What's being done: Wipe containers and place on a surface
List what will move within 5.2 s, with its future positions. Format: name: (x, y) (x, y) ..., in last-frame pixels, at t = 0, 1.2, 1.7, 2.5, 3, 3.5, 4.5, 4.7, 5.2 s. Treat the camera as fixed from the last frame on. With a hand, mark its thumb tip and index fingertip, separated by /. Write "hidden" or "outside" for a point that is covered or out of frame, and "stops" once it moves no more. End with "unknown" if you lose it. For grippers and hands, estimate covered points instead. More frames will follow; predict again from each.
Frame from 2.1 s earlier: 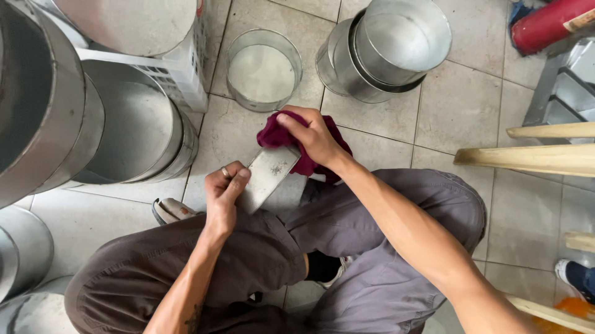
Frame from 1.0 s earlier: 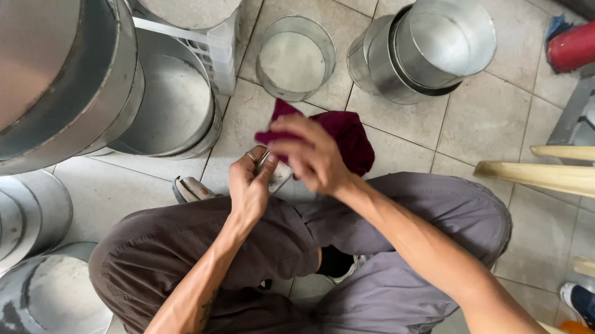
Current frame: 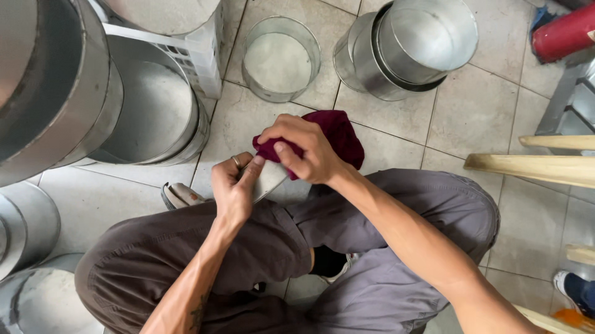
round metal cake pan: (271, 174) (265, 132) (259, 133) (271, 134) (267, 163) (262, 127) (235, 105) (261, 127) (267, 139)
magenta cloth: (314, 141) (291, 163) (297, 153) (320, 154) (328, 155) (313, 153) (318, 156) (322, 128) (370, 162)
left hand: (260, 159)/(257, 181) (218, 145)/(228, 153) (213, 136)/(232, 140) (227, 152)/(234, 155) (250, 152)/(257, 162) (217, 148)/(233, 152) (185, 154)/(199, 141) (219, 171)/(230, 163) (239, 167)/(251, 167)
right hand: (274, 140)/(258, 141) (271, 171)/(251, 159) (292, 124)/(274, 117) (253, 176)/(231, 162) (269, 138)/(247, 130) (280, 189)/(249, 169) (304, 158)/(283, 123) (316, 104)/(299, 75) (304, 154)/(271, 122)

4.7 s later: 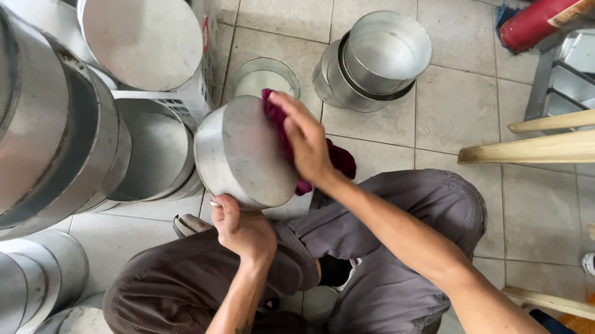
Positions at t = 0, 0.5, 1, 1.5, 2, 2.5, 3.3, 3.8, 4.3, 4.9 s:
round metal cake pan: (246, 152) (253, 161) (250, 157) (260, 141) (224, 150) (231, 157) (274, 190) (274, 207) (271, 179) (266, 183)
magenta cloth: (296, 144) (333, 165) (318, 170) (322, 173) (316, 174) (321, 155) (256, 146) (261, 187) (303, 182) (368, 114)
left hand: (215, 195)/(224, 187) (232, 189)/(242, 188) (222, 184)/(232, 191) (230, 187)/(242, 182) (190, 192)/(202, 188) (199, 185)/(208, 176) (249, 186)/(261, 189) (267, 201)/(265, 212) (216, 168)/(231, 162) (234, 187)/(228, 154)
right hand: (286, 125)/(269, 103) (275, 167)/(244, 145) (269, 189)/(240, 168) (276, 121)/(264, 120) (268, 190)/(272, 159) (332, 163)/(323, 105) (259, 170)/(246, 145) (262, 183)/(252, 175) (298, 181)/(298, 174) (378, 103)/(380, 120)

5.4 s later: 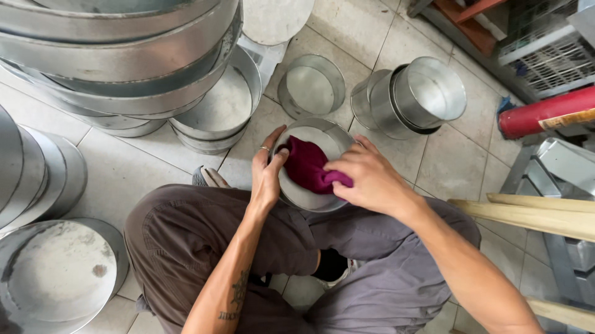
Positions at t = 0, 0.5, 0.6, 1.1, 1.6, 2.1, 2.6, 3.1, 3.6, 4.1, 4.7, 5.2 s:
round metal cake pan: (314, 165) (316, 170) (314, 178) (313, 171) (307, 155) (303, 149) (304, 159) (298, 165) (296, 159) (304, 174) (315, 196) (320, 192)
magenta cloth: (311, 167) (308, 164) (299, 171) (349, 180) (323, 197) (314, 200) (327, 163) (318, 171) (333, 159) (331, 149) (322, 147) (315, 142)
left hand: (285, 152)/(284, 124) (288, 147)/(291, 126) (290, 150)/(291, 130) (294, 147)/(291, 127) (303, 160)/(285, 130) (296, 149)/(278, 122) (297, 152)/(289, 122) (287, 155)/(286, 125) (282, 154)/(282, 115) (294, 148)/(292, 128) (293, 145)/(296, 158) (298, 132)/(298, 165)
right hand: (337, 183)/(328, 164) (332, 170)/(320, 146) (307, 189)/(299, 160) (287, 170)/(285, 165) (296, 195)/(284, 183) (319, 200)/(305, 198) (344, 178)/(319, 171) (334, 179)/(314, 173) (330, 160)/(324, 166) (329, 141)/(319, 149) (319, 156)/(311, 159) (320, 152)/(312, 153)

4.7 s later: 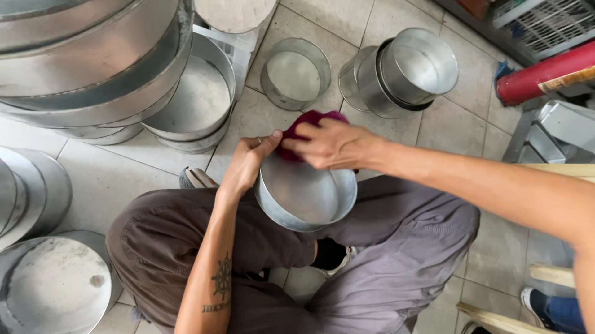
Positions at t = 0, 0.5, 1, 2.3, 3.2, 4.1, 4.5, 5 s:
round metal cake pan: (305, 184) (307, 180) (306, 186) (307, 176) (289, 122) (300, 139) (299, 142) (301, 146)
magenta cloth: (305, 133) (296, 129) (316, 156) (342, 154) (328, 155) (354, 128) (318, 118) (333, 130)
left hand: (276, 134)/(282, 147) (277, 120)/(282, 154) (280, 133)/(283, 154) (286, 140)/(289, 127) (261, 127)/(247, 97) (287, 146)/(287, 138) (300, 157)/(301, 148) (300, 138)/(300, 125)
right hand: (302, 143)/(295, 146) (302, 138)/(295, 141) (288, 183)/(288, 192) (305, 172)/(292, 184) (279, 182)/(287, 178) (351, 110)/(344, 98) (307, 119)/(306, 115) (326, 108)/(323, 97)

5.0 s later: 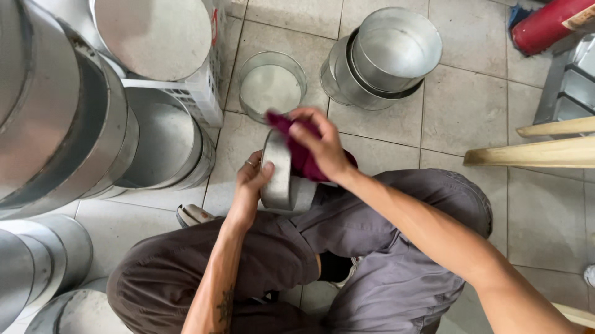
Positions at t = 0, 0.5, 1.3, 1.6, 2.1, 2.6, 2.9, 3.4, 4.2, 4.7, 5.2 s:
round metal cake pan: (279, 170) (280, 173) (273, 184) (280, 181) (271, 168) (273, 170) (272, 162) (242, 162) (237, 209) outside (86, 328)
magenta cloth: (307, 148) (305, 167) (305, 169) (308, 164) (302, 155) (310, 167) (329, 165) (314, 163) (310, 161) (296, 181) (297, 182)
left hand: (274, 164)/(275, 148) (277, 178)/(278, 177) (261, 183)/(264, 169) (264, 178)/(264, 178) (238, 160)/(243, 155) (250, 165)/(259, 167) (255, 176)/(263, 176) (211, 180)/(221, 174) (281, 262)/(264, 271) outside (132, 318)/(126, 321)
right hand: (293, 128)/(290, 117) (277, 163)/(279, 165) (271, 166)/(270, 163) (285, 148)/(276, 146) (303, 139)/(287, 135) (276, 182)/(254, 168) (302, 127)/(287, 114) (286, 161)/(279, 139) (294, 136)/(284, 133) (281, 156)/(270, 156) (283, 157)/(272, 156)

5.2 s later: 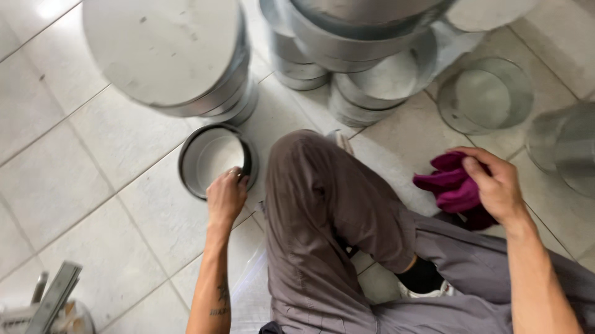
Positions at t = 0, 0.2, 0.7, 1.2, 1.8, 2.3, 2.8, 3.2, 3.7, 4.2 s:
magenta cloth: (456, 187) (464, 188) (523, 193) outside outside outside outside (520, 164) (516, 170) (523, 175)
round metal cake pan: (578, 148) (578, 148) (578, 148) (578, 148) outside outside (472, 160) (445, 171) (433, 185) (438, 176)
left hand: (245, 180)/(240, 179) (244, 173)/(241, 169) (478, 194)/(498, 151) (586, 111)/outside outside outside (486, 172)/(508, 162) (467, 149)/(476, 155) (449, 165)/(450, 177) (447, 174)/(446, 174)
right hand: (464, 159)/(452, 152) (471, 161)/(458, 151) (530, 176)/(530, 152) outside outside outside outside (503, 171)/(510, 144) (512, 151)/(497, 154) (572, 145)/(554, 145)

